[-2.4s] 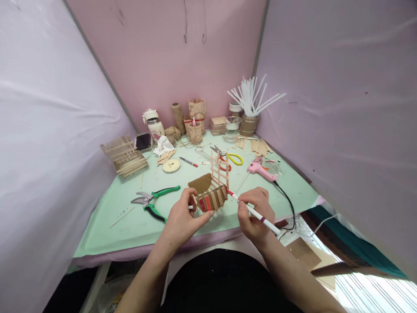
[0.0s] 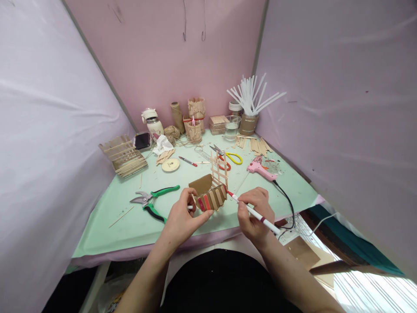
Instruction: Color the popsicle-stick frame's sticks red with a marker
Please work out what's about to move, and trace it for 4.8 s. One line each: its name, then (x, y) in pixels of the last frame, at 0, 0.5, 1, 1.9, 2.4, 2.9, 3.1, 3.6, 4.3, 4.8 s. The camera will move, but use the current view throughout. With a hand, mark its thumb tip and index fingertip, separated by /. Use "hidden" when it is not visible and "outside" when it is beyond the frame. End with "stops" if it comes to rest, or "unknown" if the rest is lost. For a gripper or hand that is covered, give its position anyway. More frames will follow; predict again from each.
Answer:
red marker with white barrel: (254, 212) (254, 212) (253, 211) (254, 212) (254, 212) (255, 212) (255, 212) (255, 213) (254, 212) (255, 223)
right hand: (240, 201)/(238, 202) (241, 200)/(238, 202) (240, 200)/(237, 202) (240, 199)/(238, 201) (240, 200)/(238, 201) (240, 200)/(238, 200) (241, 201)/(238, 201) (242, 202)/(238, 204) (241, 201)/(238, 204) (241, 211)/(239, 211)

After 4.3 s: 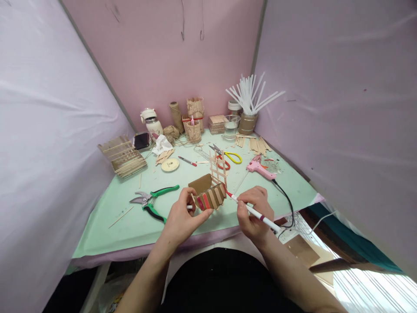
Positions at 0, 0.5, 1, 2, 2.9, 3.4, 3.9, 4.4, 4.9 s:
red marker with white barrel: (253, 211) (255, 222) (253, 220) stops
right hand: (240, 200)/(238, 203) (240, 210)/(238, 210) (239, 209)/(236, 210) (237, 205)/(235, 206) (238, 209)/(238, 213) (238, 206)/(236, 206) (239, 207)/(238, 210) (238, 204)/(236, 206) (239, 205)/(237, 207)

